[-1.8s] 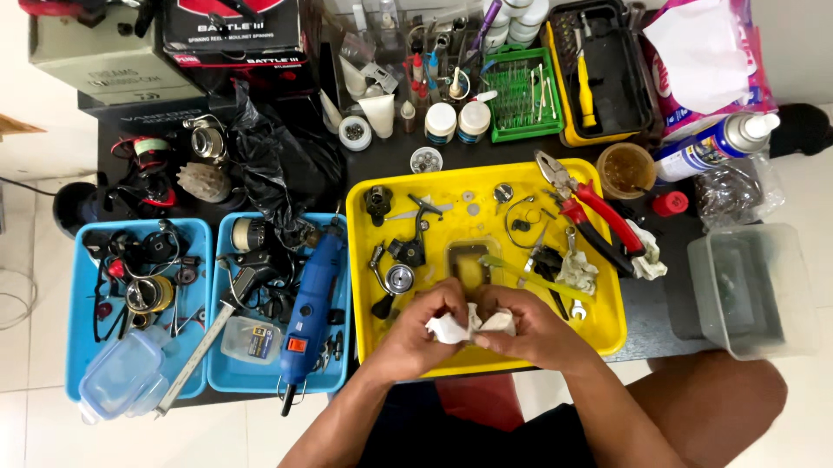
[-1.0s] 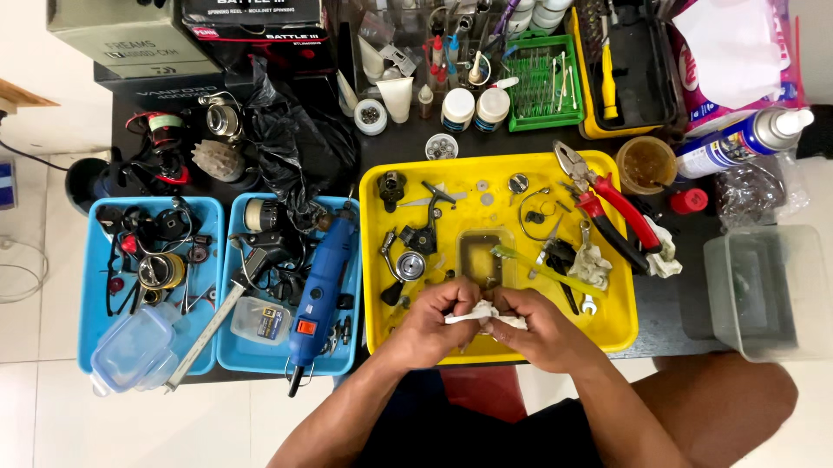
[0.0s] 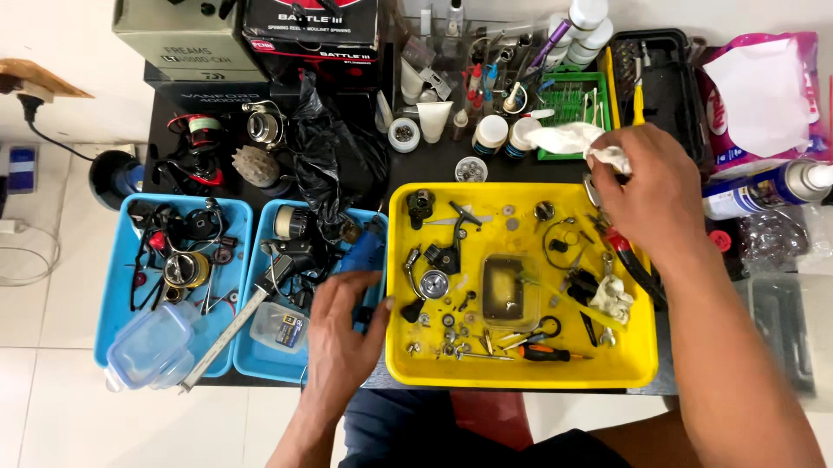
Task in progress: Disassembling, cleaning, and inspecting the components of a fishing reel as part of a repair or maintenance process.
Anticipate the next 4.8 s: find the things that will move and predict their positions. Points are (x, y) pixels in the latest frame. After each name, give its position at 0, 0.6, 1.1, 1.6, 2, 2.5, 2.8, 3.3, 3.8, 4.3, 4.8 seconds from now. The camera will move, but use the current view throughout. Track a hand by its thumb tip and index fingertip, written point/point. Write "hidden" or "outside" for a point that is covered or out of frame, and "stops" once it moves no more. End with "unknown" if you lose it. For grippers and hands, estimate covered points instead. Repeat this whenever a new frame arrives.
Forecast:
blue rotary tool: (357, 266) (362, 277) (349, 360) (501, 398) (552, 413) (531, 403) (527, 407) (566, 433) (671, 454) (623, 443) (626, 424)
crumpled white tissue: (575, 140) (571, 170) stops
left hand: (391, 301)/(385, 284) (368, 295)/(341, 238) (357, 356)/(294, 286) (496, 381)/(438, 289) (531, 381)/(513, 321) (502, 389)/(485, 331) (493, 391)/(479, 334) (551, 433)/(530, 369) (513, 307)/(509, 295) (499, 299)/(499, 312) (513, 299)/(504, 307)
right hand: (601, 162)/(600, 152) (568, 278)/(575, 250) (546, 390)/(545, 351) (449, 461)/(485, 353) (492, 451)/(497, 379) (476, 454)/(488, 374) (480, 460)/(486, 373) (536, 410)/(505, 383) outside/(610, 407) outside/(580, 411) outside/(579, 399)

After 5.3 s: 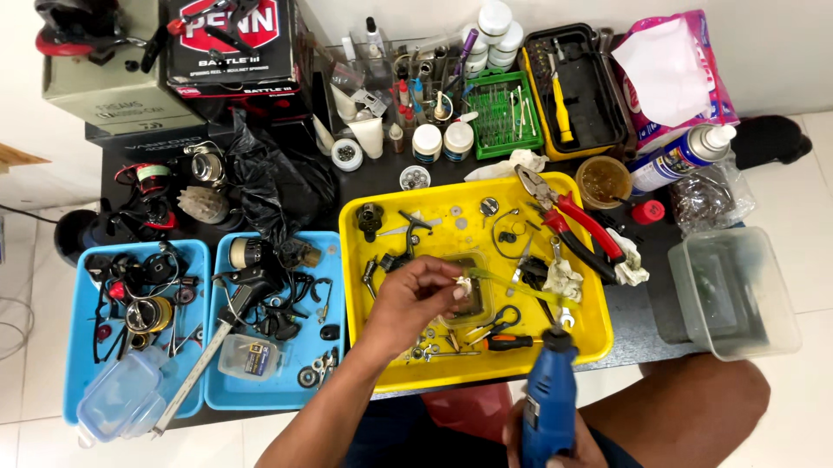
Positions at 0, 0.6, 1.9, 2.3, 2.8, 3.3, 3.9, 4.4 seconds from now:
blue rotary tool: (551, 403) (512, 385) (507, 385) stops
right hand: (545, 454)/(517, 395) (493, 390)/(503, 362) (487, 389)/(498, 375) (486, 388)/(495, 368) (486, 390)/(496, 375) (485, 391)/(495, 365) (485, 391)/(492, 362) (483, 393)/(494, 378)

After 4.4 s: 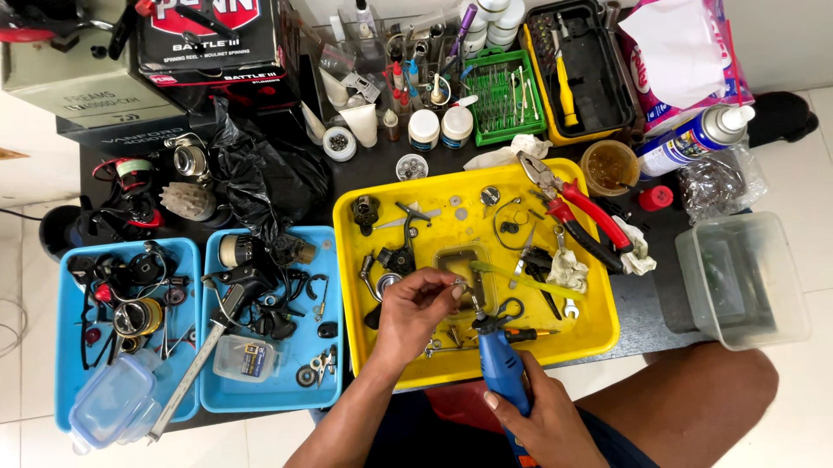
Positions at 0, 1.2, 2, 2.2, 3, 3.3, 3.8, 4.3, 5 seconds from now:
blue rotary tool: (505, 382) (503, 386) (502, 386) (512, 382) (534, 349) (527, 343) stops
small metal reel part: (461, 283) (458, 282) (456, 280) (450, 277) (446, 257) (441, 253) (443, 254) (441, 253) (445, 259)
left hand: (457, 291)/(456, 284) (455, 289)/(462, 277) (453, 288)/(459, 276) (448, 283)/(454, 271) (442, 262)/(449, 250) stops
right hand: (486, 390)/(496, 373) (482, 391)/(492, 369) (483, 392)/(492, 371) (493, 388)/(503, 368) (516, 345)/(488, 318) (510, 338)/(483, 316) (512, 333)/(484, 324) (513, 332)/(485, 324) (510, 333)/(484, 313)

